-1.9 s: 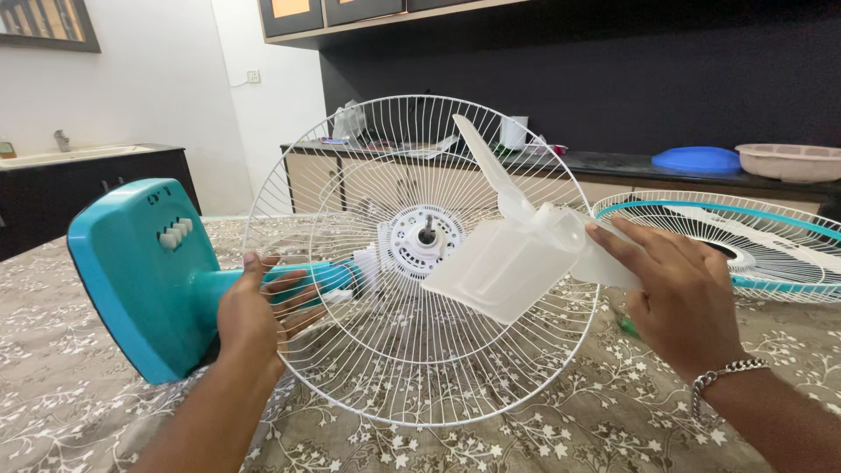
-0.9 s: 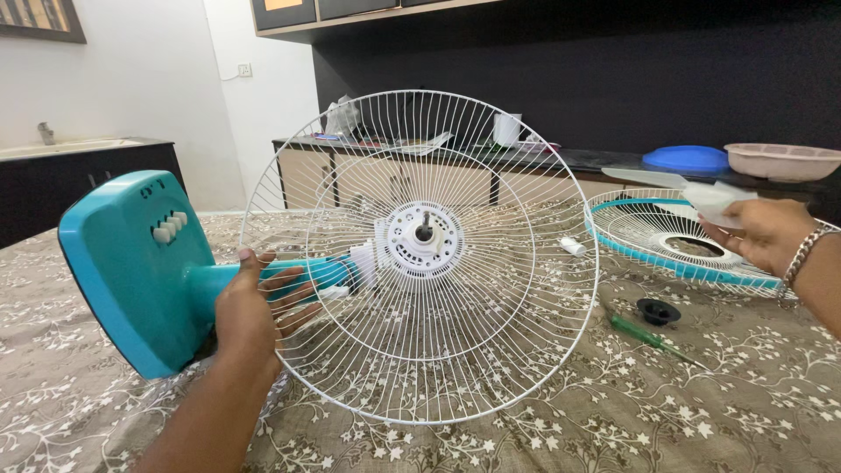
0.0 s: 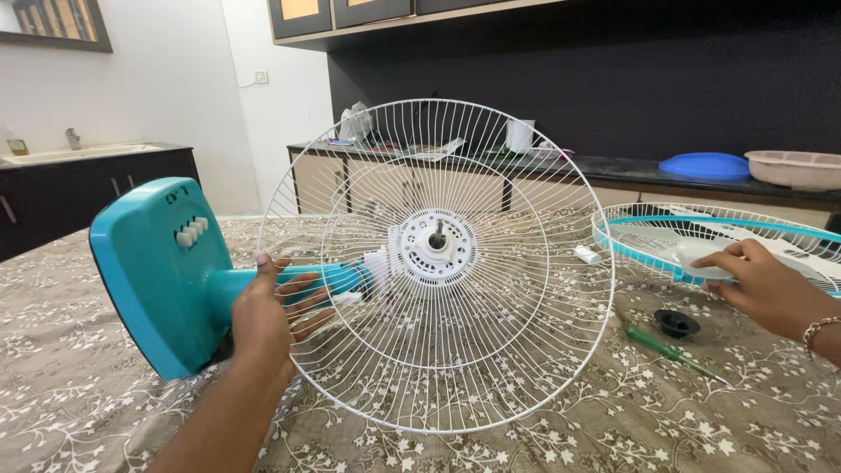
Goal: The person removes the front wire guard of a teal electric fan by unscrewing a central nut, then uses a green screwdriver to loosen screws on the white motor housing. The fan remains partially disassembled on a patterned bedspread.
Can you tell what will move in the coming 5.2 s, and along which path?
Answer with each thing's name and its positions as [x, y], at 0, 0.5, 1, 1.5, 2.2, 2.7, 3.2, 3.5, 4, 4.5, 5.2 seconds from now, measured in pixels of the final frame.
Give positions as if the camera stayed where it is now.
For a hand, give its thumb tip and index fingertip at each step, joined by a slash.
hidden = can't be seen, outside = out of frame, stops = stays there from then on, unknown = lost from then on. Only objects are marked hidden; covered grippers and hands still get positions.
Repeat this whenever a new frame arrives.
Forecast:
left hand: [259, 257]/[291, 262] [288, 256]/[267, 263] [440, 268]/[428, 224] [460, 260]/[448, 230] [448, 278]/[456, 231] [455, 280]/[441, 202] [451, 262]/[440, 193] [452, 265]/[436, 206] [449, 264]/[438, 208] [455, 266]/[457, 213] [455, 263]/[456, 212]
right hand: [709, 289]/[699, 270] [719, 319]/[712, 277] [595, 292]/[579, 305] [592, 293]/[576, 293] [609, 284]/[611, 284] [446, 254]/[449, 234] [437, 224]/[437, 214] [439, 223]/[444, 212] [439, 223]/[447, 210] [437, 225]/[441, 214] [443, 218]/[438, 212]

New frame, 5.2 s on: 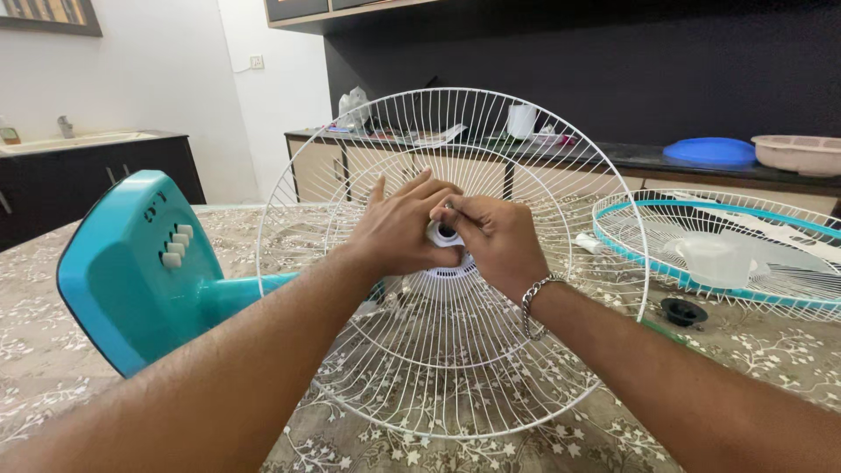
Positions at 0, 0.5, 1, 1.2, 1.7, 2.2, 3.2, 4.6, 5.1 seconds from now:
left hand: [457, 262]/[458, 208] [462, 257]/[459, 211] [470, 255]/[450, 214] [447, 265]/[447, 200] [442, 265]/[432, 204] [464, 260]/[422, 211] [462, 258]/[442, 206] [470, 256]/[447, 206] [454, 226]/[442, 196]

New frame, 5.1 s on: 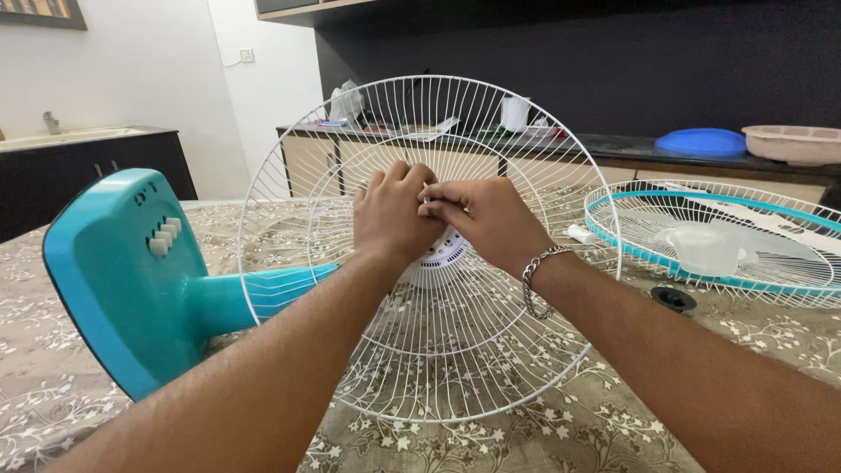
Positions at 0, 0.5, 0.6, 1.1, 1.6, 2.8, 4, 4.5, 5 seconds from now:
left hand: [442, 217]/[429, 187] [442, 257]/[435, 207] [443, 250]/[433, 201] [452, 248]/[434, 195] [442, 229]/[423, 206] [448, 258]/[429, 196] [454, 258]/[426, 200] [452, 241]/[412, 215] [445, 261]/[421, 198]
right hand: [430, 213]/[425, 202] [428, 214]/[429, 204] [429, 213]/[429, 206] [427, 209]/[425, 200] [427, 201]/[432, 193] [430, 212]/[432, 204] [429, 221]/[428, 212] [433, 224]/[431, 213] [434, 229]/[437, 218]

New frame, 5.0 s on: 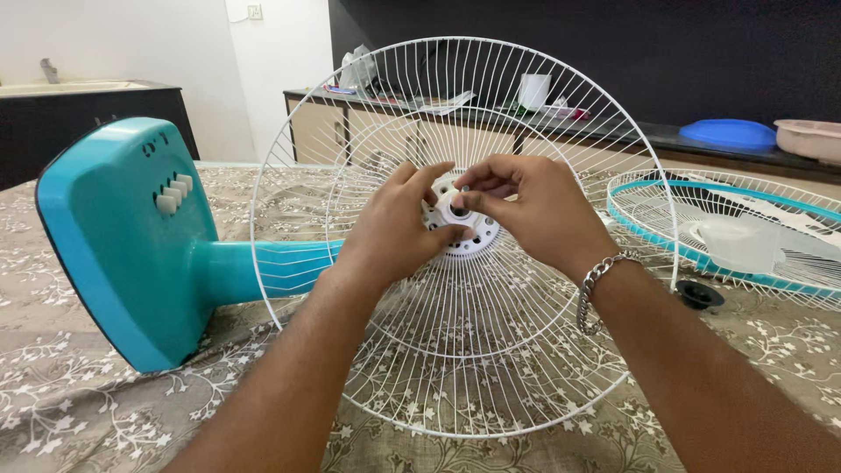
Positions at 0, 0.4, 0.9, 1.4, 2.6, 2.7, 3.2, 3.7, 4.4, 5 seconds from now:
left hand: [470, 241]/[448, 169] [474, 203]/[463, 169] [471, 225]/[453, 180] [465, 238]/[417, 213] [454, 251]/[455, 212] [435, 227]/[432, 189] [476, 231]/[450, 173] [454, 261]/[415, 237] [487, 211]/[442, 185] [461, 233]/[467, 169]
right hand: [462, 204]/[465, 193] [466, 197]/[462, 184] [458, 179]/[460, 169] [457, 180]/[463, 172] [462, 179]/[461, 178] stops

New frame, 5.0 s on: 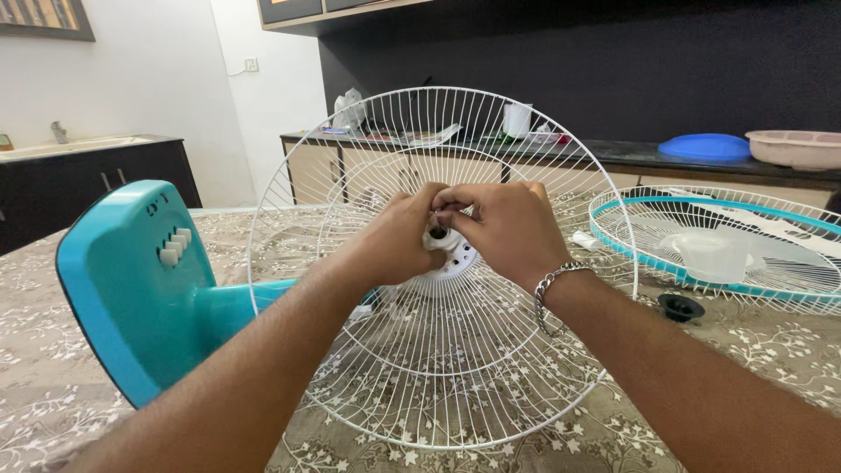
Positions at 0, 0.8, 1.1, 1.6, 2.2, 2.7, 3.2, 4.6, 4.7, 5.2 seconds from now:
white plastic ring nut: [439, 238] [439, 226] [439, 238] [438, 237] [435, 240] [435, 218] [560, 209] [720, 328] [718, 325] [730, 330]
left hand: [443, 262]/[444, 204] [437, 248]/[398, 200] [476, 271]/[447, 159] [448, 261]/[435, 175] [436, 239]/[428, 212] [441, 243]/[439, 201] [450, 236]/[446, 235] [446, 238]/[440, 228] stops
right hand: [440, 215]/[440, 211] [438, 214]/[437, 211] [439, 217]/[438, 214] [437, 217]/[437, 212] [439, 225]/[448, 229] [434, 218]/[451, 213] [570, 212]/[566, 213] [730, 343]/[722, 327] [717, 343]/[724, 331] [614, 280]/[614, 298]

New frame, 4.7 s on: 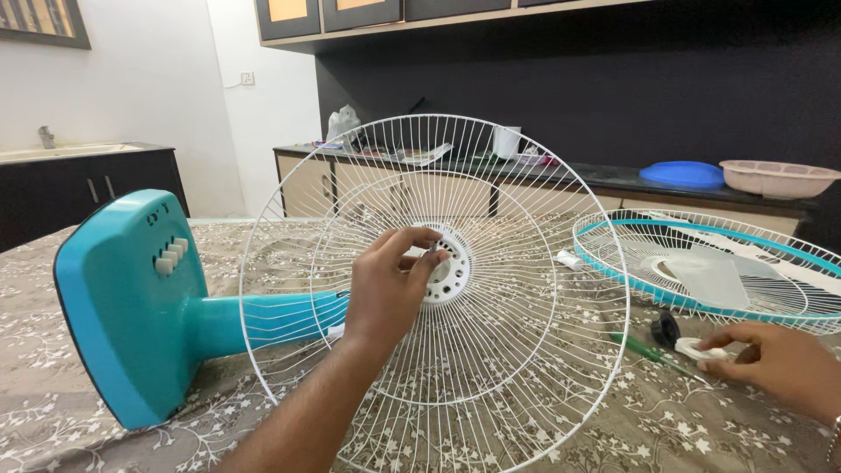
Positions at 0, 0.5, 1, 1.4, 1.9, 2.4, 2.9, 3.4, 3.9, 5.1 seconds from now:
white wire fan guard: [435, 285] [435, 285] [453, 271] [443, 288] [448, 282] [643, 184] [702, 251] stops
left hand: [438, 255]/[438, 241] [444, 253]/[442, 246] [443, 272]/[424, 151] [446, 298]/[432, 180] [441, 284]/[434, 187] [426, 198]/[385, 134] [252, 284]/[246, 270] [207, 375]/[97, 256] [150, 327]/[76, 231] [157, 222]/[145, 155]
right hand: [702, 366]/[710, 354] [603, 302]/[603, 319] [672, 338]/[622, 325] [655, 362]/[616, 331] [669, 343]/[630, 327] [778, 254]/[743, 262] [793, 251]/[763, 283] [689, 297]/[709, 325] [466, 373]/[447, 353] [432, 260]/[430, 247]

